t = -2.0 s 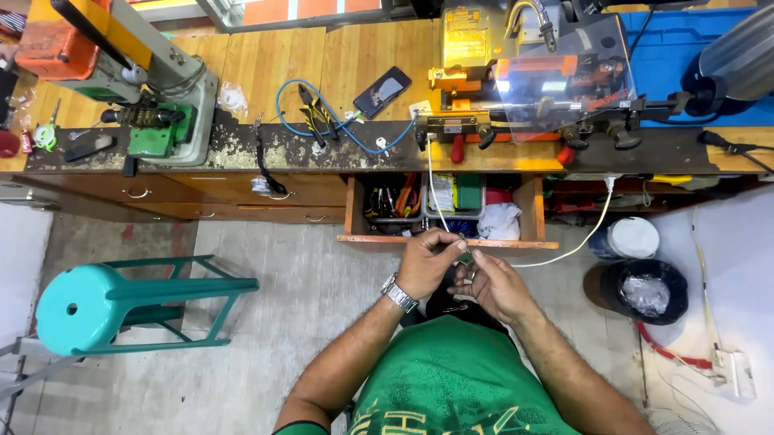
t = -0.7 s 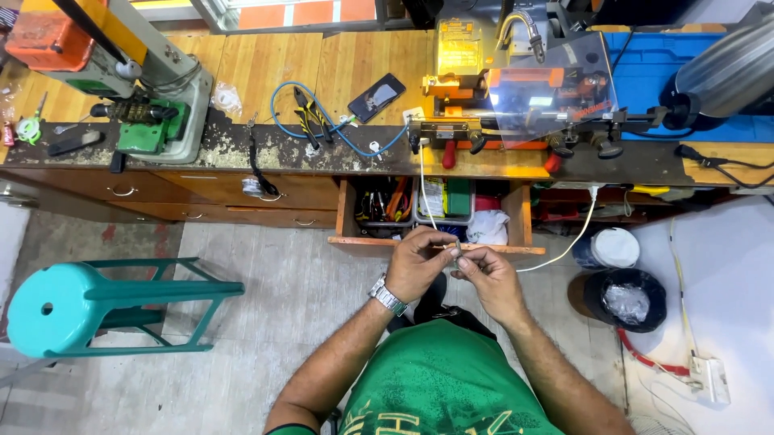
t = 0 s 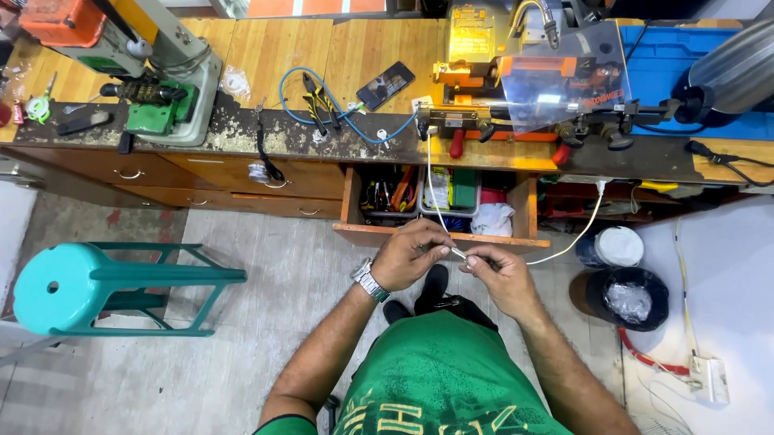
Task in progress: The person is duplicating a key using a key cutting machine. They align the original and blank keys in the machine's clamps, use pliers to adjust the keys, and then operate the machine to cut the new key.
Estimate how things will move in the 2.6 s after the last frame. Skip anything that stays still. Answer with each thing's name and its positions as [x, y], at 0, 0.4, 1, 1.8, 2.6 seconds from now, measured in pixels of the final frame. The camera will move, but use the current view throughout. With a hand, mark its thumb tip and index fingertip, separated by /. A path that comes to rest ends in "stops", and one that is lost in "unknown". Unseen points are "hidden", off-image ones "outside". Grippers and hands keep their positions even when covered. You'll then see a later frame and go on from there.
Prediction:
small metal key: [458, 253] [464, 229] [484, 173] [478, 171] [496, 102]
left hand: [448, 248]/[452, 243] [456, 223]/[458, 220] [476, 170]/[477, 165] [465, 166]/[472, 165] [347, 276]/[353, 267]
right hand: [463, 258]/[457, 253] [475, 229]/[467, 226] [493, 176]/[484, 173] [487, 173]/[479, 171] [498, 112]/[498, 105]

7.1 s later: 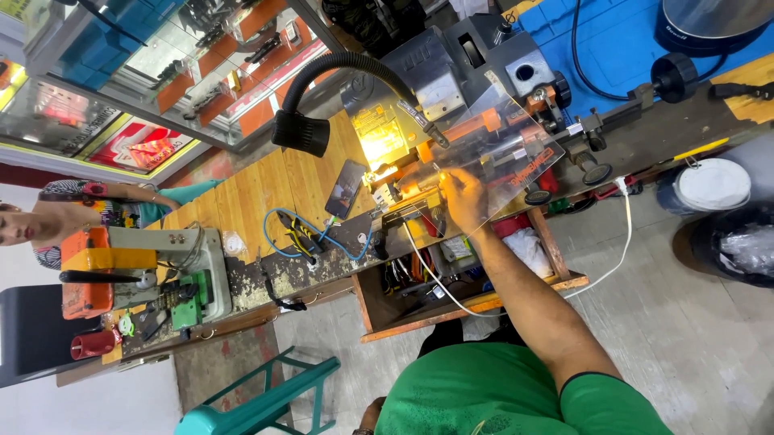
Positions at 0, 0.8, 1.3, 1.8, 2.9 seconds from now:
small metal key: [439, 172] [442, 175] [491, 291] [518, 341] [581, 221]
right hand: [443, 180]/[440, 177] [444, 182]/[442, 177] [499, 294]/[492, 292] [527, 329]/[510, 338] [596, 228]/[574, 221]

